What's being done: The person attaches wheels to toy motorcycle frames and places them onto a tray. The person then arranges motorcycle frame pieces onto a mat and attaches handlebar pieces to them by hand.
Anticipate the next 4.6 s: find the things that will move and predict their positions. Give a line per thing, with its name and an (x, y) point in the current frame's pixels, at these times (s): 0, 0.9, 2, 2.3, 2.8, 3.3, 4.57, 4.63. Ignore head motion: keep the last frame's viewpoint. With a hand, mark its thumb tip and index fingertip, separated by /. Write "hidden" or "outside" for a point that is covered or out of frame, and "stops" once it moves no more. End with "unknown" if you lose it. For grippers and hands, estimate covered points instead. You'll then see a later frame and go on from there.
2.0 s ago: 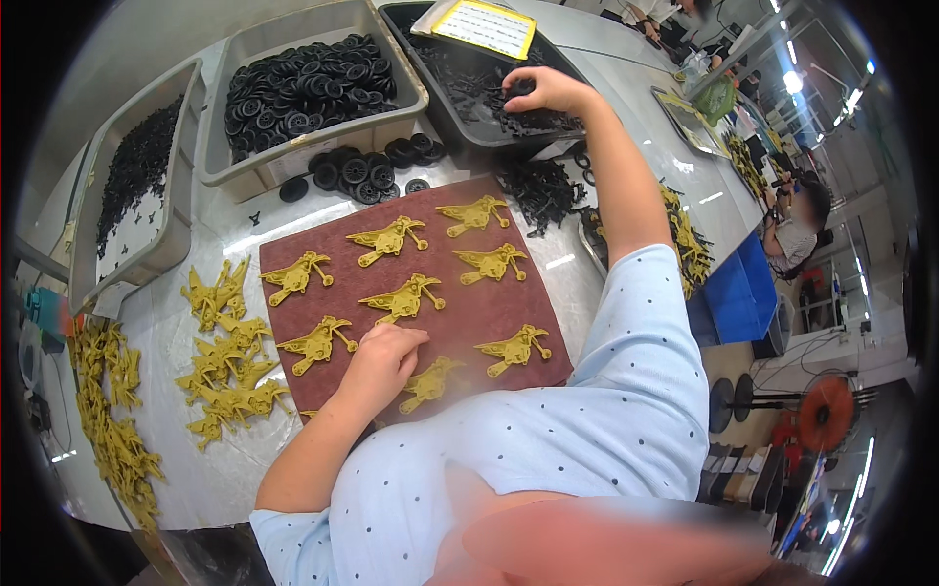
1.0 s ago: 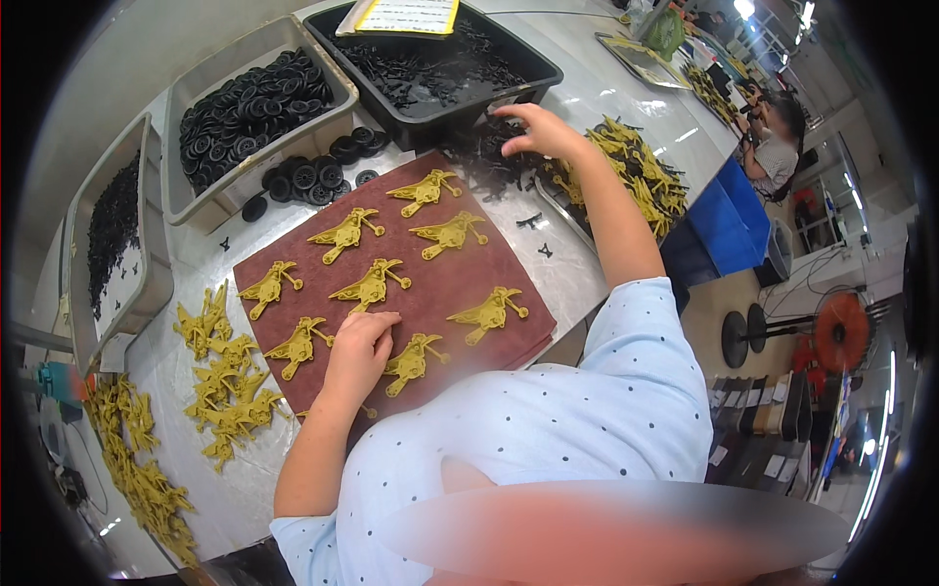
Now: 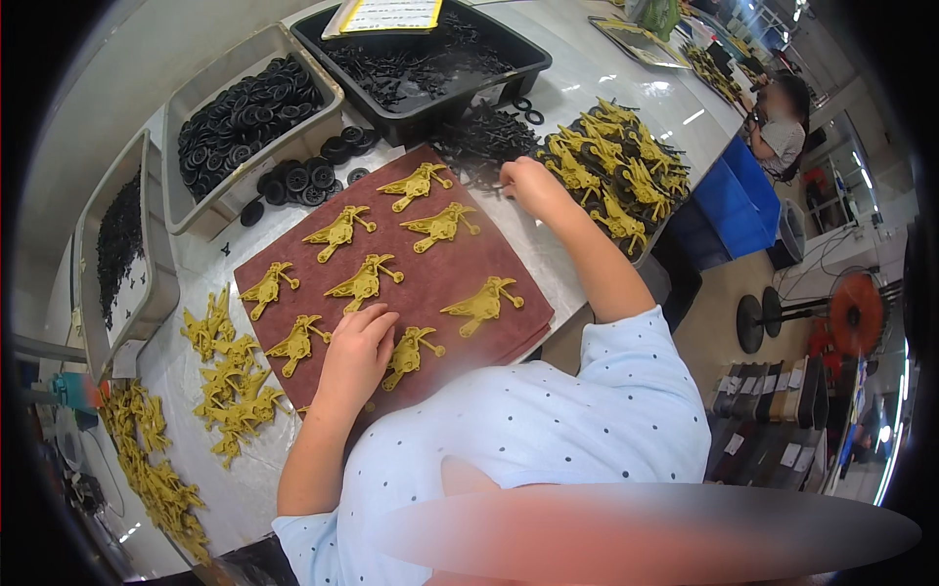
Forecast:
black toy handlebar: (502, 186) (416, 163) (417, 173) stops
left hand: (390, 332)/(394, 317) (412, 205)/(415, 191) (417, 191)/(409, 197) (417, 191)/(411, 194) (413, 193)/(411, 191) stops
right hand: (507, 190)/(508, 182) (424, 162)/(424, 159) (429, 170)/(427, 169) (426, 171)/(426, 167) (417, 180)/(428, 167) (419, 171)/(424, 164) stops

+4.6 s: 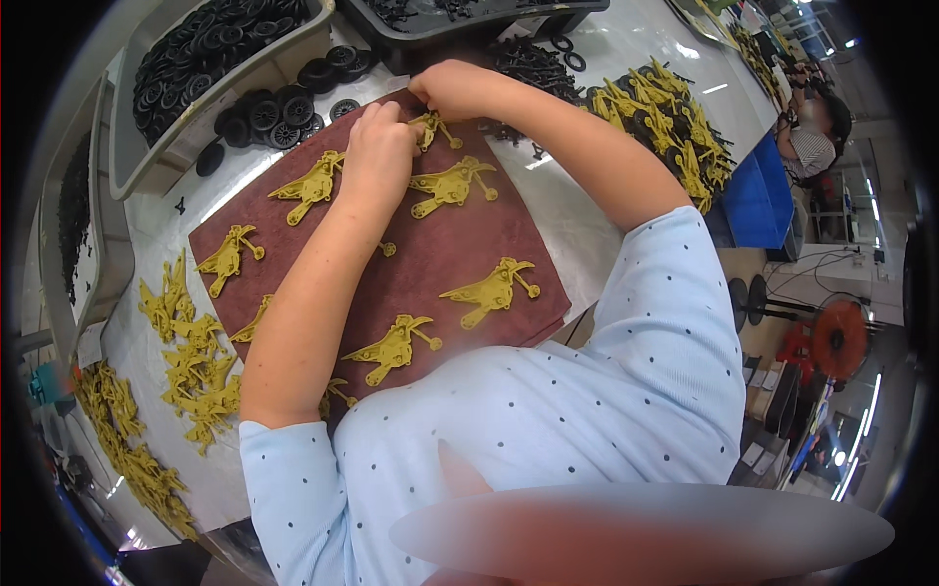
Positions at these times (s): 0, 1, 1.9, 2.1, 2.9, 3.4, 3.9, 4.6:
small black plastic piece: hidden (543, 158) (261, 148) (214, 150) (183, 209) stops
black toy handlebar: hidden hidden hidden hidden hidden hidden (475, 82) (317, 149)
left hand: (417, 140)/(416, 137) (337, 184)/(343, 157) (356, 206)/(341, 174) (347, 202)/(335, 175) (342, 207)/(330, 175) (340, 207)/(331, 173) (338, 207)/(332, 173) (347, 209)/(337, 178)
right hand: (434, 105)/(427, 101) (539, 155)/(551, 147) (265, 152)/(260, 143) (233, 155)/(225, 145) (499, 133)/(495, 121) (520, 87)/(530, 83) (484, 85)/(470, 78) (331, 146)/(324, 137)

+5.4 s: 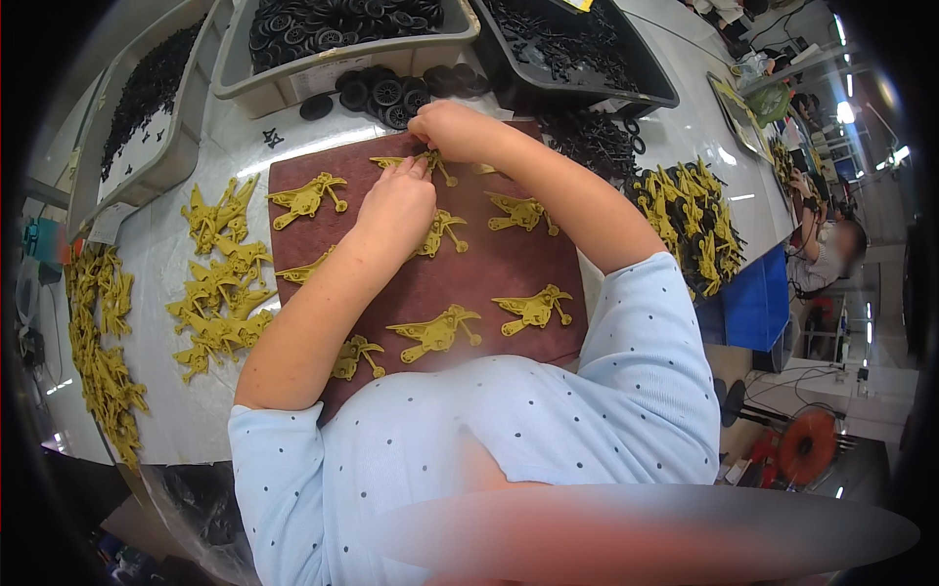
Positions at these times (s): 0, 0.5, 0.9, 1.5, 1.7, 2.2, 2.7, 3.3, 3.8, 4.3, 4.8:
black toy handlebar: hidden hidden hidden (577, 180) (497, 137) (330, 167) (328, 170) (320, 170) stops
black toy handlebar: hidden hidden hidden hidden hidden hidden hidden hidden (574, 176) (467, 152) (331, 241)
left hand: (424, 198)/(421, 170) (422, 198)/(420, 168) (421, 203)/(421, 170) (337, 231)/(323, 194) (350, 234)/(331, 194) (352, 230)/(334, 204) (352, 230)/(336, 205) (347, 226)/(333, 209) (320, 238)/(312, 216) (341, 302)/(326, 263) (352, 308)/(338, 267)
right hand: (437, 144)/(429, 140) (486, 115)/(472, 100) (580, 175)/(583, 168) (574, 187)/(585, 183) (501, 146)/(507, 132) (346, 155)/(338, 158) (341, 162)/(337, 161) (346, 153)/(338, 140) (577, 163)/(584, 162) (474, 152)/(470, 142) (348, 235)/(343, 229)

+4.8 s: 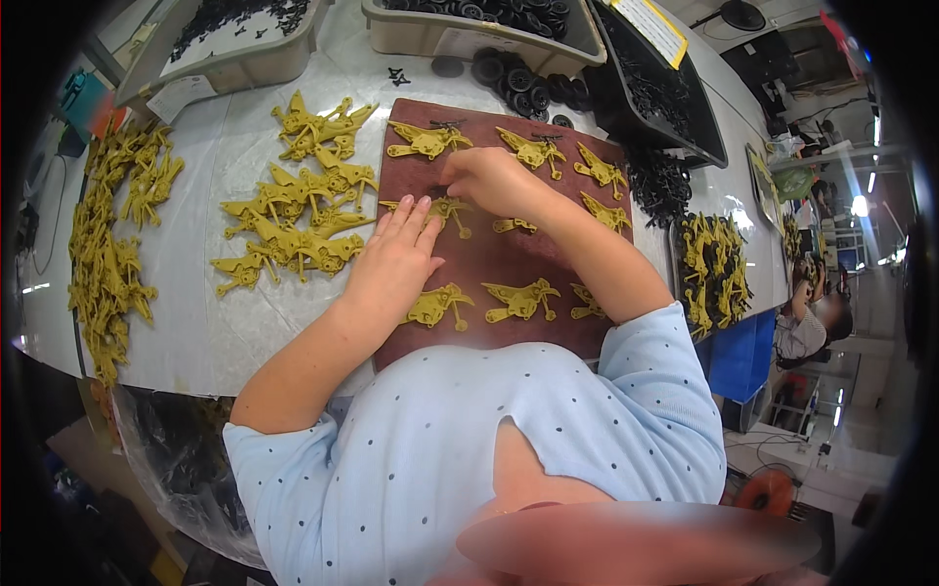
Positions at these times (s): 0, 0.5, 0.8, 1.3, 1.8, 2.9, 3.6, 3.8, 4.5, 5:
left hand: (435, 261)/(434, 218) (438, 257)/(435, 216) (437, 259)/(436, 221) (434, 252)/(435, 217) (417, 248)/(431, 218) (432, 233)/(431, 206) (424, 239)/(436, 216) stops
right hand: (453, 191)/(448, 184) (458, 193)/(448, 187) (450, 200)/(452, 189) (435, 198)/(445, 184) (449, 196)/(450, 189) (505, 181)/(498, 168) (455, 193)/(458, 181) (455, 204)/(448, 187) (451, 201)/(450, 195) (446, 203)/(442, 192)

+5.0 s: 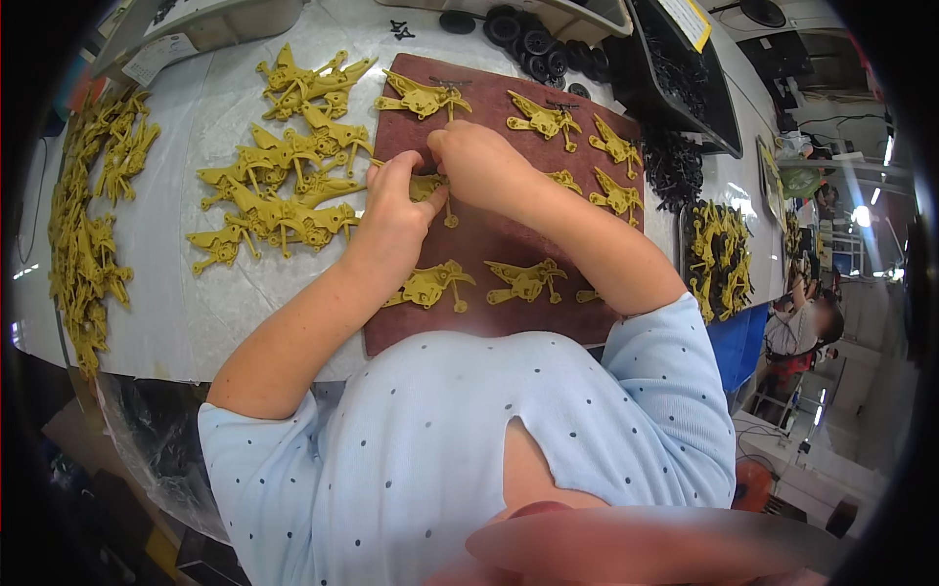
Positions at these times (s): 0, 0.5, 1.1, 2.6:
black toy handlebar: (428, 167) (432, 168) (432, 168) (456, 164)
left hand: (426, 209)/(444, 187) (430, 213)/(443, 189) (427, 211)/(446, 188) (445, 211)/(456, 189)
right hand: (447, 170)/(444, 157) (447, 169)/(456, 164) (446, 171)/(456, 161) (641, 159)/(645, 158)

